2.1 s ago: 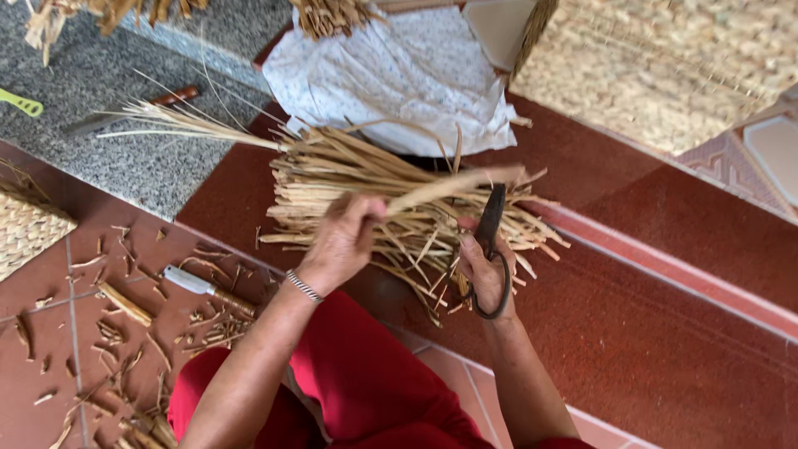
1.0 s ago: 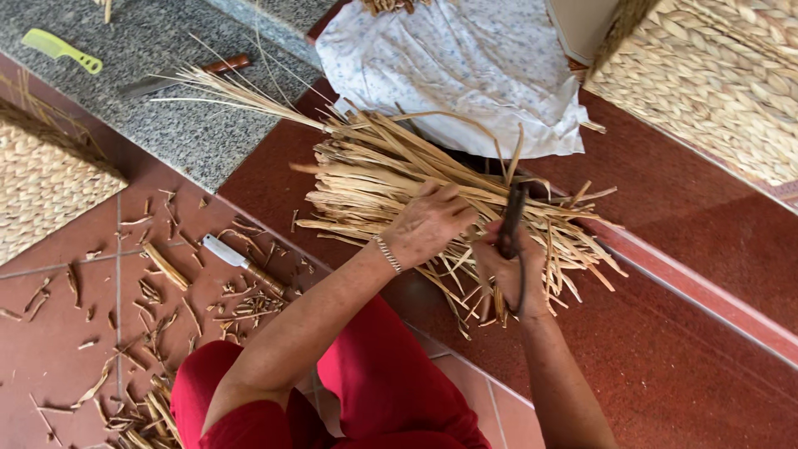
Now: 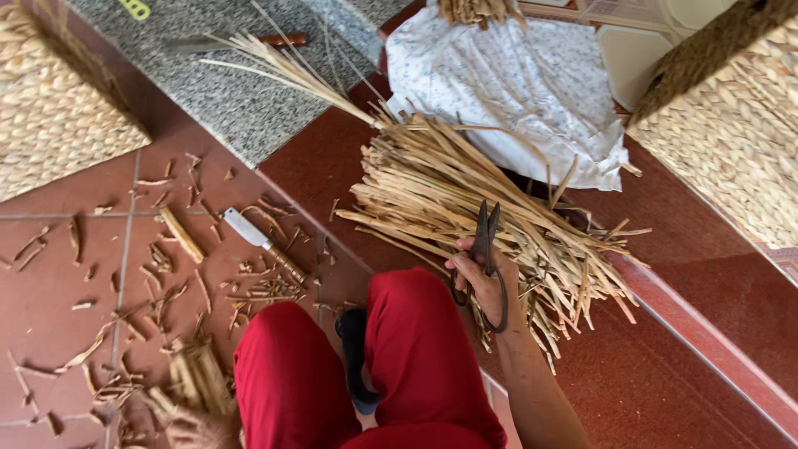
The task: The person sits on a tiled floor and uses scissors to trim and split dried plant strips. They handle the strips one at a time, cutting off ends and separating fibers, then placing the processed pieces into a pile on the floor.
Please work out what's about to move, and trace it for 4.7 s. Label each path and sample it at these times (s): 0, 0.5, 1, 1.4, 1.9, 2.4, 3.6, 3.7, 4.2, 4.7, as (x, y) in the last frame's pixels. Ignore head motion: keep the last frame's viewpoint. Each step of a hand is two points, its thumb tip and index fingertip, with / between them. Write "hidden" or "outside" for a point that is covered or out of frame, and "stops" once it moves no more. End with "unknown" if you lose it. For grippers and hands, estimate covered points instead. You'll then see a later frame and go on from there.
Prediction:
black metal scissors: (483, 256) (462, 246) (387, 209) (371, 224) (347, 249) (356, 249) (339, 248) (338, 247) (357, 224) (357, 222)
dried plant strip: hidden (171, 396) (260, 244) (303, 277) (299, 282) (300, 295) (277, 306) (277, 308) (307, 302) (308, 289)
left hand: (216, 375)/(168, 397) (179, 346)/(158, 353) (289, 215)/(292, 206) (317, 238)/(317, 225) (303, 212)/(304, 206) (322, 213)/(325, 213) (306, 226)/(314, 226) (307, 229)/(314, 227) (327, 237)/(324, 222) (324, 228)/(326, 225)
right hand: (462, 255)/(460, 243) (443, 246)/(433, 233) (386, 201)/(364, 193) (358, 216)/(349, 213) (332, 247)/(325, 229) (344, 243)/(339, 234) (331, 245)/(323, 248) (334, 243)/(323, 249) (339, 224)/(341, 229) (335, 223)/(334, 214)

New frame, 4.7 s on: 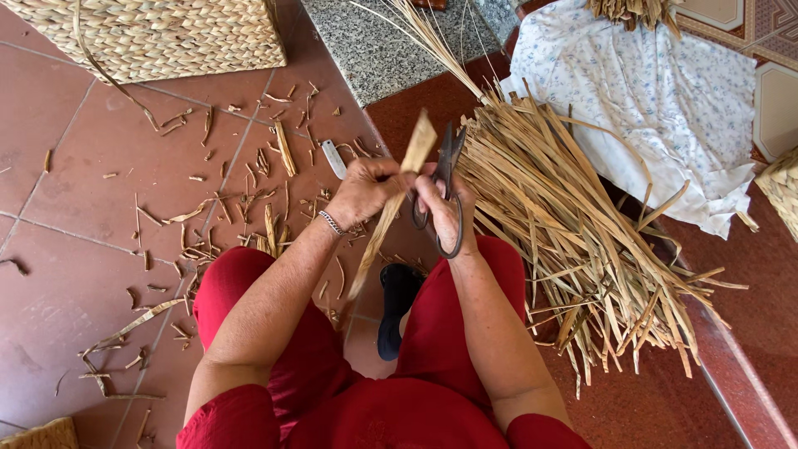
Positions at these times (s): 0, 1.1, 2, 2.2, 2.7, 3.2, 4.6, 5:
black metal scissors: (444, 185) (656, 109) (410, 183) (413, 181) (415, 187) (418, 176) (724, 336) (683, 370)
dried plant strip: (379, 231) (475, 207) (315, 173) (321, 180) (322, 184) (328, 195) (617, 214) hidden
left hand: (412, 180)/(413, 180) (381, 272)/(389, 287) (321, 175)/(329, 170) (329, 184)/(335, 182) (329, 186)/(333, 183) (352, 187)/(355, 185) (476, 137)/(502, 110) (346, 192)/(346, 184)
right hand: (425, 179)/(425, 171) (640, 90)/(640, 90) (408, 187)/(392, 168) (407, 185)/(394, 163) (400, 185)/(399, 162) (397, 178)/(395, 170) (745, 323)/(731, 321) (710, 362)/(699, 346)

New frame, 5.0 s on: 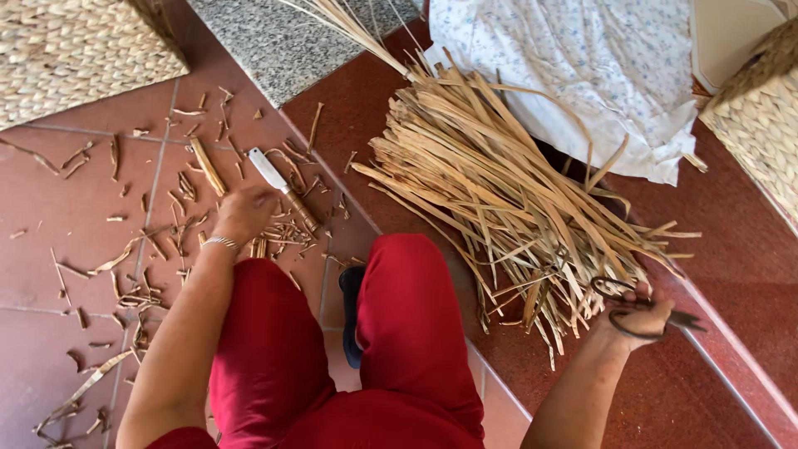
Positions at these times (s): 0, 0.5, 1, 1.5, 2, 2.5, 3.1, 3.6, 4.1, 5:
black metal scissors: (648, 312) (469, 157) (375, 158) (343, 161) (346, 166) (362, 166) (340, 194) (338, 190) (351, 169) (443, 121)
dried plant strip: hidden hidden hidden (239, 233) (277, 259) (299, 248) (275, 241) (274, 244) (278, 244) (344, 235)
left hand: (281, 196)/(280, 188) (252, 270)/(250, 267) (247, 262)/(228, 244) (263, 182)/(246, 160) (320, 188)/(322, 183) (327, 177)/(331, 170) (303, 163)/(305, 163) (304, 170)/(311, 174) (309, 169)/(308, 157) (358, 211)/(361, 234)
right hand: (672, 300)/(660, 285) (466, 147)/(452, 136) (358, 155)/(351, 154) (317, 166)/(318, 151) (319, 168)/(322, 170) (340, 161)/(335, 155) (326, 190)/(324, 181) (327, 188)/(328, 193) (327, 170)/(330, 173) (424, 111)/(425, 124)

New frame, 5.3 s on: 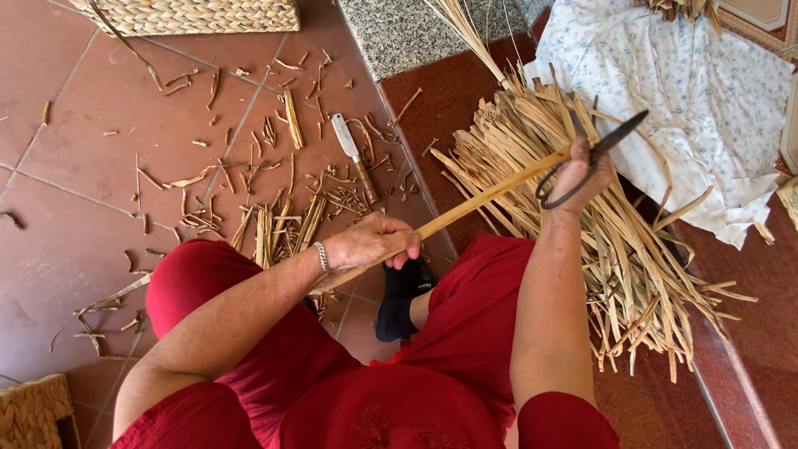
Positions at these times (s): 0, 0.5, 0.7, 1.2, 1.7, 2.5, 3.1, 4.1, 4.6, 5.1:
black metal scissors: (591, 155) (614, 164) (560, 142) (442, 165) (426, 165) (431, 161) (583, 157) (727, 296) (506, 169) (423, 155)
dried plant strip: (430, 228) (437, 218) (406, 153) (307, 136) (313, 160) (322, 159) (483, 134) hidden hidden hidden
left hand: (416, 239)/(409, 260) (372, 251)/(396, 234) (331, 193)/(365, 163) (332, 135)/(332, 132) (338, 148)/(336, 142) (343, 154)/(339, 153) (351, 166)/(352, 144) (276, 227)/(277, 226) (283, 251)/(280, 251) (269, 158)/(275, 161)
right hand: (583, 139)/(578, 140) (610, 139)/(605, 143) (551, 124)/(582, 113) (422, 165)/(424, 137) (406, 160)/(414, 134) (416, 152)/(407, 160) (578, 141)/(563, 150) (756, 279)/(741, 275) (500, 151)/(496, 137) (406, 145)/(401, 143)

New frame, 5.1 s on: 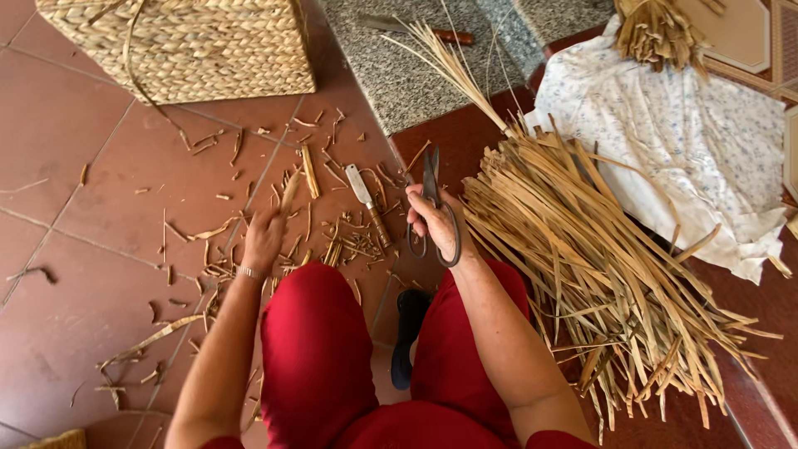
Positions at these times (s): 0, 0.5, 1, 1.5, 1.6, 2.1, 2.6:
black metal scissors: (431, 202) (463, 196) (496, 187) (594, 202) (595, 201) (525, 185) (420, 227)
dried plant strip: (268, 243) (372, 248) (404, 254) (439, 259) (438, 257) (407, 199) (326, 193)
left hand: (286, 209)/(292, 211) (411, 216)/(412, 211) (432, 223)/(431, 242) (400, 278)/(397, 297) (391, 282)/(390, 300) (334, 218)/(349, 206) (339, 194)/(341, 193)
right hand: (414, 194)/(410, 192) (439, 189)/(441, 198) (480, 176)/(482, 183) (587, 181)/(584, 184) (590, 180)/(587, 187) (509, 162)/(551, 146) (395, 233)/(402, 190)

